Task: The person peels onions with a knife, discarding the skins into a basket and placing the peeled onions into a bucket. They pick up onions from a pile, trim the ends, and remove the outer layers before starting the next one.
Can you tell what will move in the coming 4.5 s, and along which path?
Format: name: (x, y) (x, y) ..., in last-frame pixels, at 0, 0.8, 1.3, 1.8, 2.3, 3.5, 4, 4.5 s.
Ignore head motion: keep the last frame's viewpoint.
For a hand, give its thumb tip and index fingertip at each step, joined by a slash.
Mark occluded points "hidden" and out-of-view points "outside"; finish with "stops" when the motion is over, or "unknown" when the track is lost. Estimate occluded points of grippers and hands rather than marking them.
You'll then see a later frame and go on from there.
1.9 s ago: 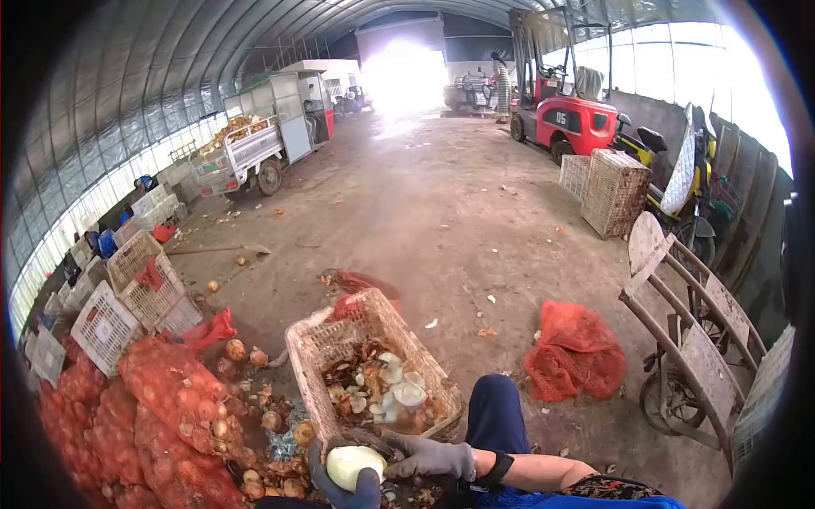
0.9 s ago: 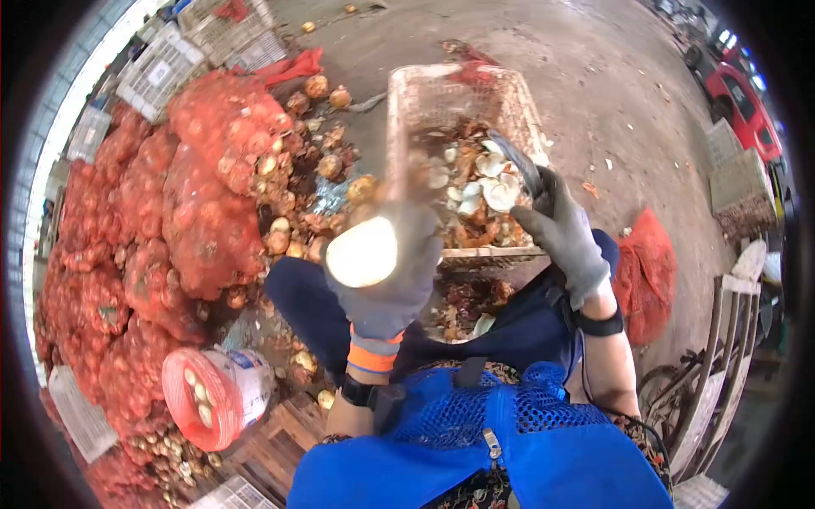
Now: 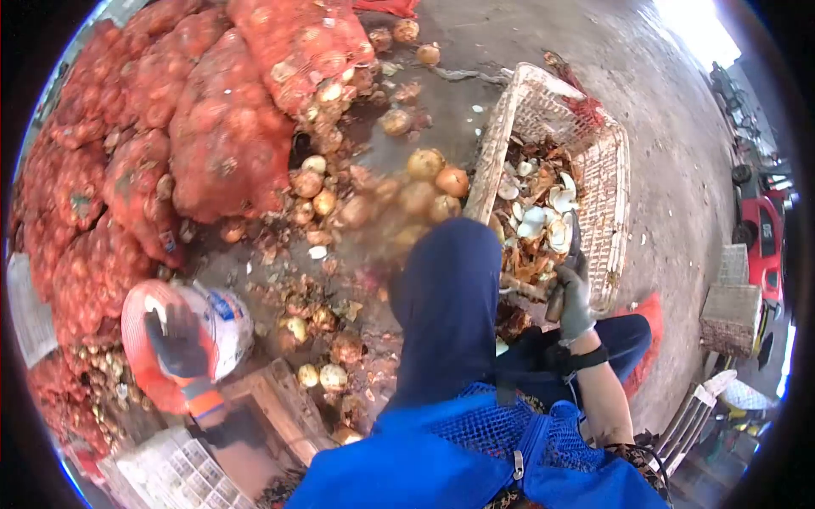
knife: (572, 252) (575, 249) (562, 233) (629, 269) (615, 292) (603, 349) (611, 345) (613, 331)
large onion with brown outer skin: hidden hidden (372, 127) (603, 295) (572, 337) (522, 279) (584, 275) (599, 273)
left hand: (151, 324)/(153, 308) (430, 210)/(427, 176) (336, 109)/(383, 100) (595, 296)/(608, 255) (563, 312)/(580, 289) (530, 301)/(516, 255) (593, 295)/(545, 235) (599, 278)/(596, 230)
right hand: (558, 271)/(567, 252) (550, 273)/(570, 258) (548, 263)/(563, 239) (602, 321)/(611, 281) (594, 348)/(624, 308) (600, 402)/(593, 365) (614, 368)/(595, 361) (606, 366)/(593, 355)

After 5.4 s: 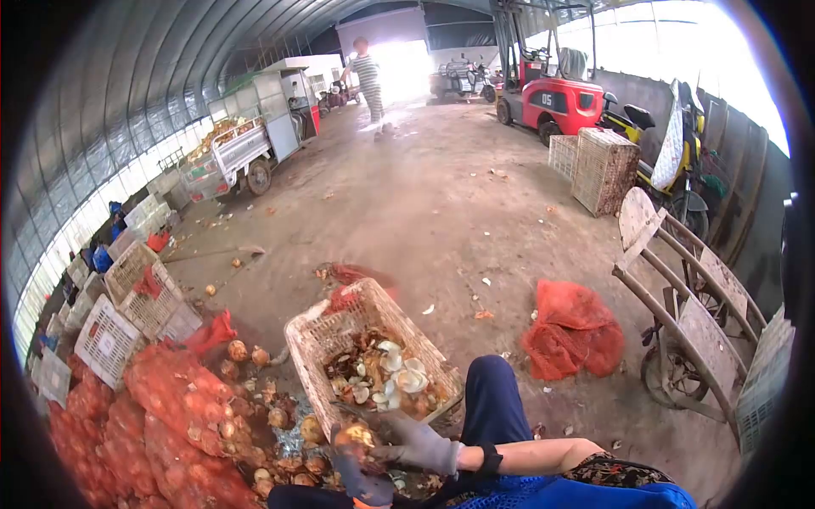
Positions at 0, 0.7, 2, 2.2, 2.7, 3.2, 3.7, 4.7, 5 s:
knife: (365, 416) (367, 393) (362, 409) (402, 430) (370, 445) (381, 437) (384, 459) hidden hidden
large onion with brown outer skin: (355, 444) (298, 415) (334, 453) (375, 444) (364, 476) (362, 469) stops
left hand: (331, 448)/(337, 430) (308, 418)/(272, 392) (298, 452)/(322, 427) (350, 438)/(347, 425) (355, 467)/(357, 461) (339, 465)/(356, 456) (335, 471)/(348, 457) (355, 463)/(347, 457) (348, 459)/(349, 455)
right hand: (377, 449)/(381, 417) (384, 412)/(375, 411) (365, 414)/(357, 414) (394, 421)/(382, 444) (383, 459)/(381, 458) (394, 459)/(380, 439) (394, 473)/(380, 455) (403, 466)/(389, 452) (407, 469)/(392, 455)

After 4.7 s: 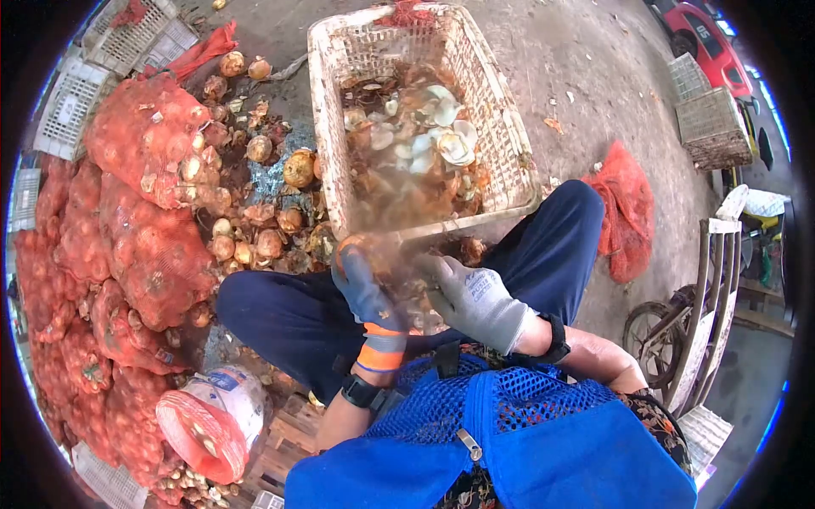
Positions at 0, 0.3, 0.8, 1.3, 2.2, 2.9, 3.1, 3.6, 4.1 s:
knife: hidden hidden hidden (403, 261) hidden (510, 146) (508, 113) (504, 198) (466, 265)
large onion with brown outer skin: (371, 262) (370, 260) (369, 258) (369, 260) (375, 266) (373, 244) (400, 251) (329, 229) (327, 265)
left hand: (365, 259)/(350, 240) (355, 249)/(356, 240) (352, 244)/(352, 238) (348, 243)/(360, 233) (328, 277)/(335, 225) (408, 283)/(301, 209) (399, 272)/(313, 207) (254, 283)/(275, 180) (344, 315)/(229, 203)
right hand: (436, 289)/(424, 259) (440, 297)/(426, 265) (423, 280)/(415, 255) (424, 286)/(420, 264) (429, 251)/(404, 271) (505, 227)/(474, 171) (495, 218)/(485, 160) (527, 263)/(514, 221) (513, 334)/(506, 290)

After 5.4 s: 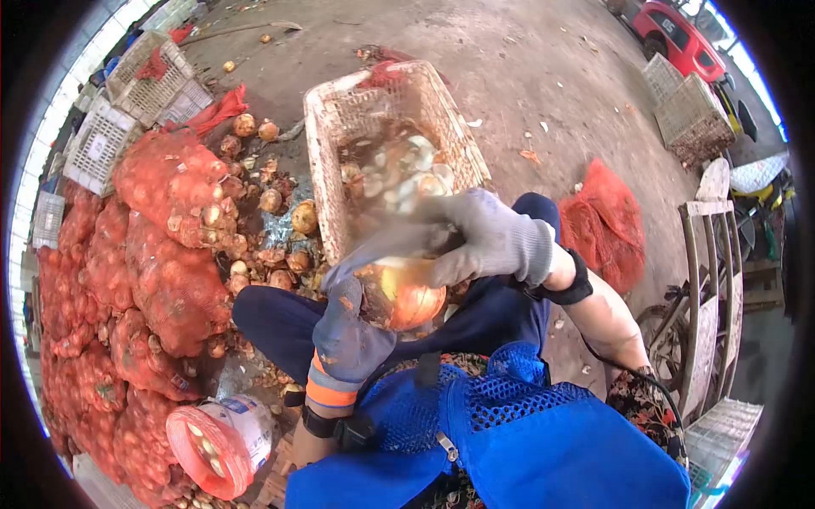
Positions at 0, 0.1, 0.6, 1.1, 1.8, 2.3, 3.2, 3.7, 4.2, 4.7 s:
knife: (378, 251) (373, 274) (394, 302) (417, 344) (413, 380) (397, 147) (357, 246) (363, 270) (391, 367) (357, 207)
large onion with brown outer skin: (402, 290) (408, 299) (421, 313) (407, 323) (388, 302) (341, 276) (379, 288) (389, 294) (355, 266) (322, 254)
left hand: (336, 285)/(383, 253) (358, 295)/(389, 262) (403, 310)/(401, 275) (360, 298)/(396, 282) (338, 294)/(378, 266) (273, 286)/(310, 237) (307, 288)/(353, 244) (312, 287)/(365, 243) (305, 265)/(348, 242) (256, 270)/(293, 221)
right hand: (429, 278)/(421, 228) (422, 292)/(416, 244) (439, 317)/(398, 271) (450, 343)/(438, 295) (434, 372)/(443, 319) (417, 182)/(432, 139) (398, 303)/(384, 261) (408, 302)/(376, 261) (417, 363)/(416, 318) (390, 258)/(398, 218)

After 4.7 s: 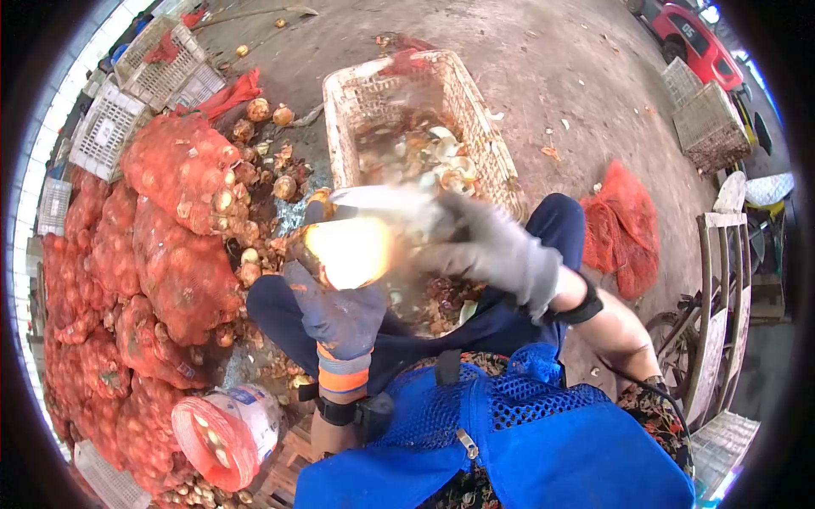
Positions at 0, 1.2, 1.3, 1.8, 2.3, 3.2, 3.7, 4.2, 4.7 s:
knife: (388, 204) (404, 287) (402, 282) (484, 151) (422, 214) (465, 233) (451, 290) (416, 246) (441, 245)
large onion with brown outer skin: (349, 252) (407, 281) (404, 276) (348, 264) (408, 254) (379, 255) (371, 258) (336, 251) (396, 287)
left hand: (277, 268)/(317, 216) (341, 252)/(404, 237) (344, 245)/(403, 233) (285, 262)/(335, 229) (414, 275)/(352, 203) (310, 226)/(378, 193) (308, 257)/(353, 227) (311, 253)/(271, 222) (435, 297)/(337, 250)
right hand: (423, 260)/(431, 216) (442, 308)/(431, 264) (439, 303)/(440, 260) (487, 197)/(514, 162) (432, 281)/(425, 232) (480, 299)/(440, 235) (472, 341)/(425, 272) (421, 266)/(400, 218) (432, 287)/(417, 274)

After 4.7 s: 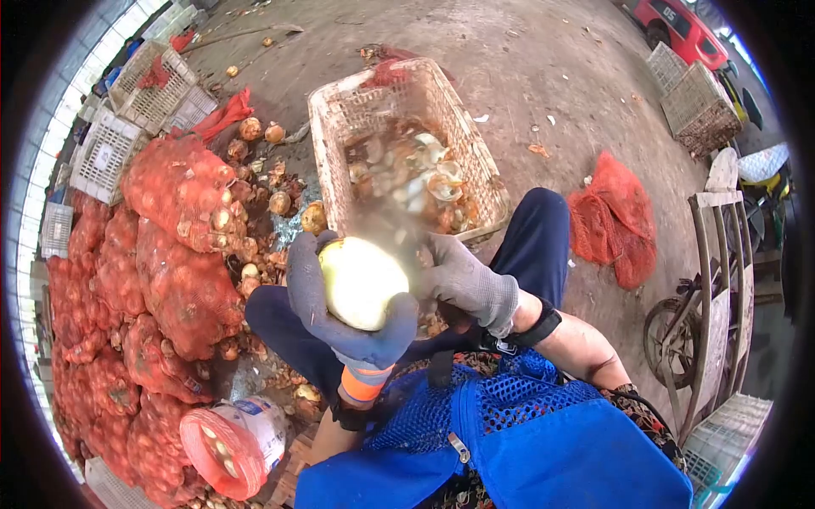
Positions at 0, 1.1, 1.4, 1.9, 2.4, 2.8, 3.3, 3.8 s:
knife: (414, 244) (439, 264) (374, 219) (419, 207) (370, 257) (382, 302) (424, 178) (388, 293)
large onion with brown outer skin: (363, 282) (317, 281) (337, 274) (369, 263) (365, 283) (363, 290) (335, 273) (369, 273)
left hand: (401, 290)/(307, 252) (269, 291)/(306, 253) (355, 294)/(285, 270) (310, 269)/(341, 229) (311, 273)/(358, 247) (324, 275)/(367, 254) (281, 265)/(331, 235) (397, 291)/(368, 252)
right hand: (407, 284)/(395, 273) (443, 339)/(430, 320) (395, 288)/(382, 224) (417, 259)/(399, 253) (401, 305)/(417, 230) (395, 320)/(403, 266) (452, 221)/(465, 164) (407, 309)/(407, 256)

